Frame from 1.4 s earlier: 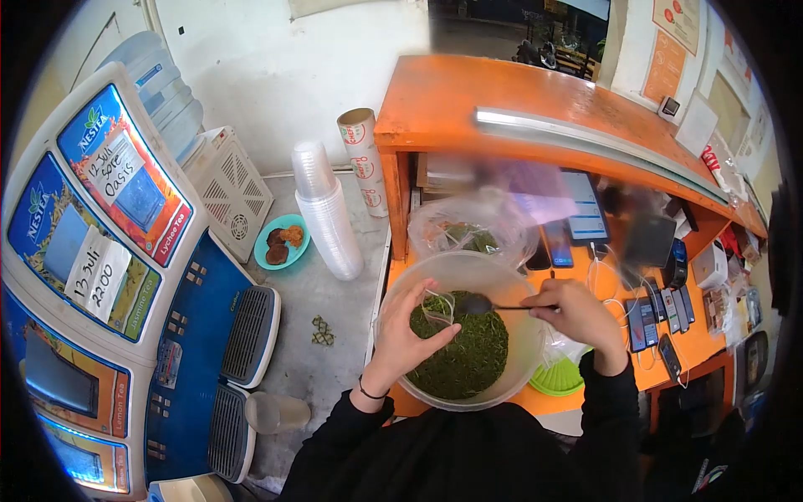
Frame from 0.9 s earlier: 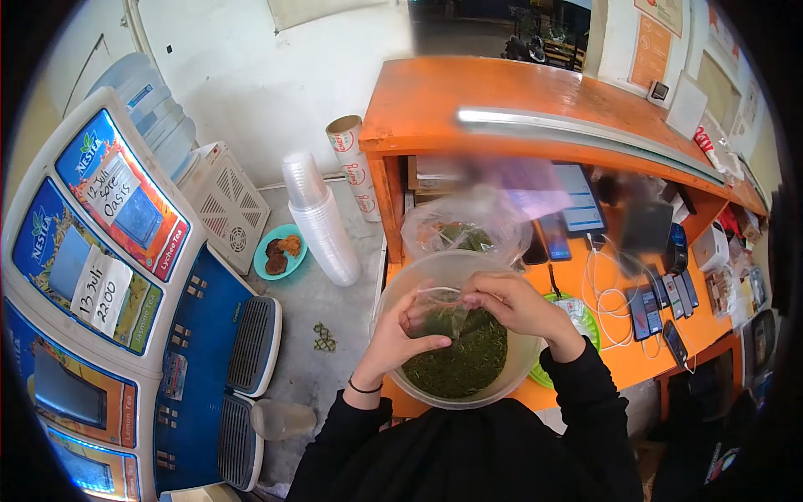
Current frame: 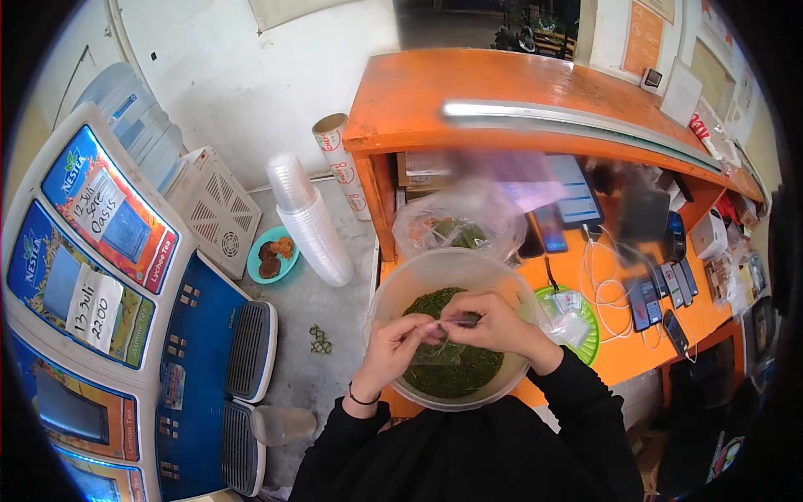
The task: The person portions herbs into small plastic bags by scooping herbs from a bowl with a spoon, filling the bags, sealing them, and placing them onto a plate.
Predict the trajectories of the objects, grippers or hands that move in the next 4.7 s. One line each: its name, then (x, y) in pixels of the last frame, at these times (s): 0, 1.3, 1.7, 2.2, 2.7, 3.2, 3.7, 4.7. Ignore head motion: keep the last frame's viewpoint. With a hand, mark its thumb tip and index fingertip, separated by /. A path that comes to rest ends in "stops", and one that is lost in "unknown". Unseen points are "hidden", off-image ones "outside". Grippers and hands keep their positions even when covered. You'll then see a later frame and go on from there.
small clear zip bag: hidden (553, 336) (542, 305) (452, 338) (455, 328) (512, 360) hidden hidden
left hand: (433, 327)/(439, 325) (412, 308)/(409, 290) (486, 358)/(485, 336) (458, 335)/(446, 341) (453, 339)/(445, 348) (530, 369)/(493, 322) (572, 315)/(524, 291) (447, 315)/(412, 277)
right hand: (447, 329)/(445, 325) (553, 345)/(555, 343) (559, 316)/(557, 306) (470, 363)/(468, 345) (484, 337)/(494, 327) (602, 341)/(600, 322) (680, 334)/(686, 324) (567, 274)/(564, 256)

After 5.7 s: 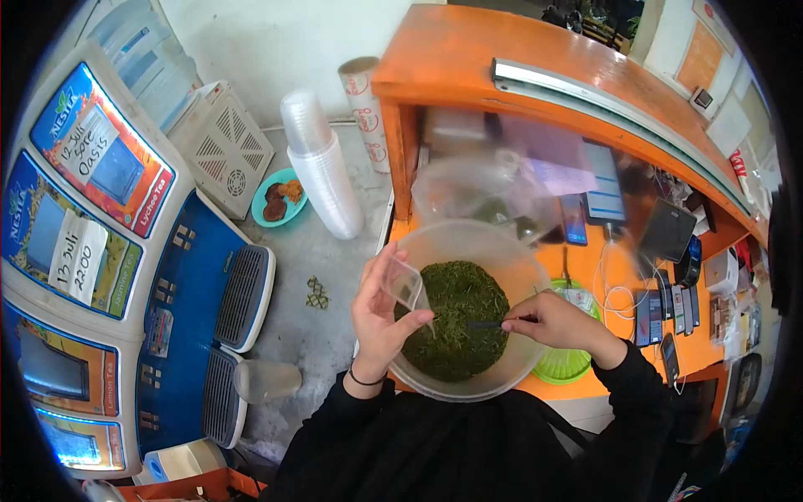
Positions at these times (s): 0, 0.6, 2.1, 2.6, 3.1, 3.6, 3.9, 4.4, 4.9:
black plastic spoon: (483, 325) (513, 289) (468, 356) stops
small clear zip bag: (406, 290) (429, 295) (464, 308) (475, 341) (506, 206) hidden hidden hidden hidden
left hand: (436, 316)/(390, 244) (455, 317)/(424, 249) (453, 306)/(460, 282) (461, 311)/(467, 310) (431, 275)/(411, 239) (431, 275)/(410, 240) (431, 276)/(414, 242) (436, 278)/(438, 271) (443, 305)/(443, 296)
right hand: (508, 333)/(507, 331) (539, 300)/(536, 295) (489, 292)/(484, 291) (479, 316)/(481, 312) (541, 201)/(546, 209) (551, 194)/(553, 195) (550, 176)/(551, 175) (546, 347)/(555, 347) (551, 341)/(557, 342)

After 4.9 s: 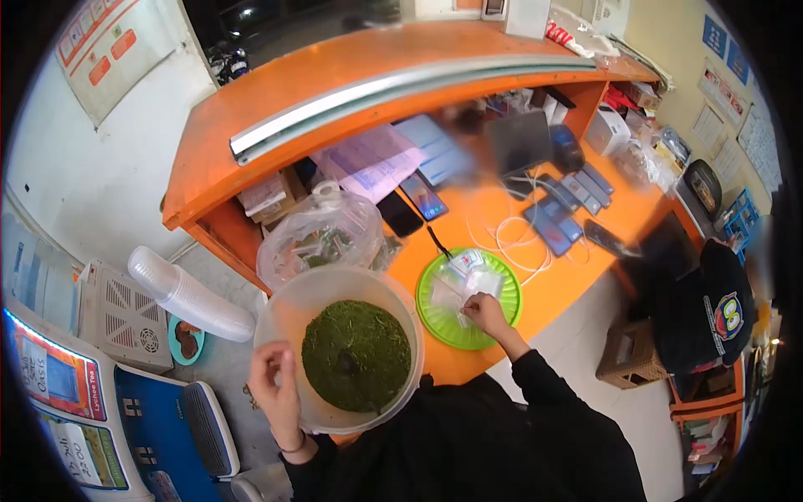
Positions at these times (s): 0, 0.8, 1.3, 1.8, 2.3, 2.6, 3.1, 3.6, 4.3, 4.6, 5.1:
black plastic spoon: (359, 380) (359, 380) (359, 380) (359, 380) (359, 380) (362, 369) (367, 350) (360, 313) (344, 292) (361, 386) (361, 386)
small clear zip bag: (453, 302) (304, 361) (295, 358) (306, 348) (258, 380) (262, 374) (261, 371) (273, 368) (283, 367) (280, 363) (294, 361)
left hand: (294, 362)/(292, 354) (334, 370)/(328, 376) (326, 369)/(321, 383) (315, 363)/(302, 367) (280, 375)/(232, 352) (288, 369)/(241, 345) (276, 369)/(230, 338) (291, 364)/(245, 334) (307, 364)/(243, 328) (314, 361)/(239, 328) (306, 367)/(293, 338)
right hand: (460, 313)/(468, 311) (337, 375)/(332, 370) (330, 373)/(336, 368) (328, 352)/(329, 344) (331, 388)/(325, 363) (377, 374)/(376, 370) (368, 348)/(372, 345) (358, 318)/(360, 312) (351, 308)/(335, 297) (311, 376)/(302, 364) (301, 347)/(296, 340)

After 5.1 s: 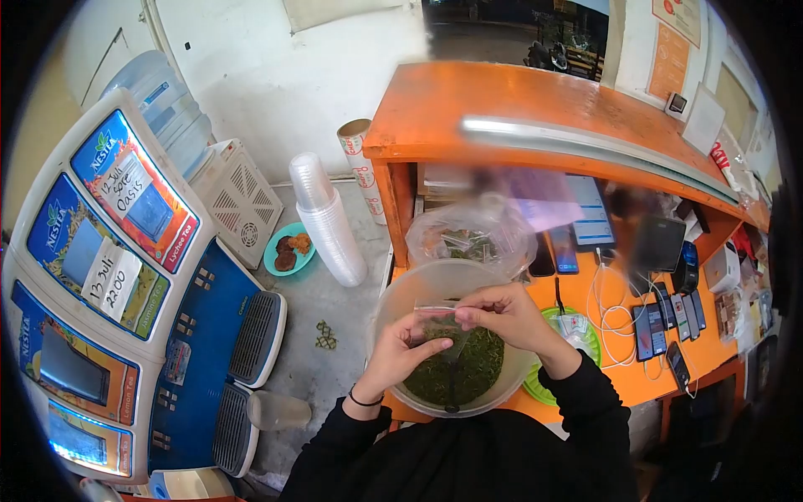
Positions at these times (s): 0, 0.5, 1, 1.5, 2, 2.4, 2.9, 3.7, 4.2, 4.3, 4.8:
black plastic spoon: (452, 375) (452, 375) (452, 375) (452, 375) (452, 375) (452, 375) (452, 375) (452, 375) (463, 365) (466, 363) (477, 353)
small clear zip bag: (440, 328) (456, 357) (456, 297) hidden hidden hidden hidden hidden hidden hidden hidden
small clear zip bag: hidden hidden hidden hidden (554, 337) (478, 320) (449, 327) (387, 322) stops
left hand: (445, 338)/(446, 308) (442, 332)/(448, 330) (402, 304)/(400, 285) (407, 298)/(395, 274) (441, 337)/(441, 326) (467, 349)/(467, 349) (463, 341)/(456, 348) (418, 326)/(388, 289) (416, 322)/(385, 276) stops
right hand: (461, 319)/(456, 311) (459, 333)/(461, 330) (481, 289)/(487, 285) (551, 348)/(561, 347) (561, 344)/(560, 341) (490, 345)/(496, 319) (468, 350)/(476, 347) (431, 355)/(438, 332) (448, 360)/(438, 352) (453, 381)/(443, 377) (484, 354)/(483, 350)

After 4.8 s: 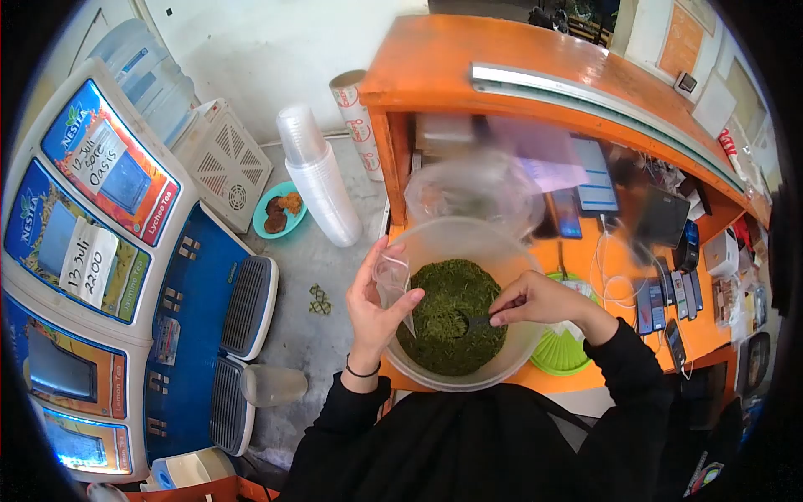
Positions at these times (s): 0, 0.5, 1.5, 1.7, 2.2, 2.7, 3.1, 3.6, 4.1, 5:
black plastic spoon: (484, 320) (493, 277) (486, 266) (463, 311) stops
small clear zip bag: (394, 284) (395, 287) (422, 288) (437, 285) (447, 292) (455, 308) (453, 303) (474, 220) hidden hidden
left hand: (423, 290)/(382, 237) (423, 290)/(386, 238) (453, 301)/(415, 242) (463, 300)/(425, 236) (453, 306)/(454, 263) (437, 285)/(445, 286) (426, 283)/(432, 284) (421, 253)/(395, 212) (434, 266)/(414, 228) (435, 270)/(430, 251)
right hand: (495, 324)/(492, 318) (512, 286)/(505, 275) (516, 281)/(505, 262) (467, 306)/(458, 292) (471, 268)/(463, 259) (467, 292)/(463, 291) (482, 292)/(481, 292) (490, 216)/(485, 210) (559, 323)/(566, 325) (570, 334)/(571, 335)

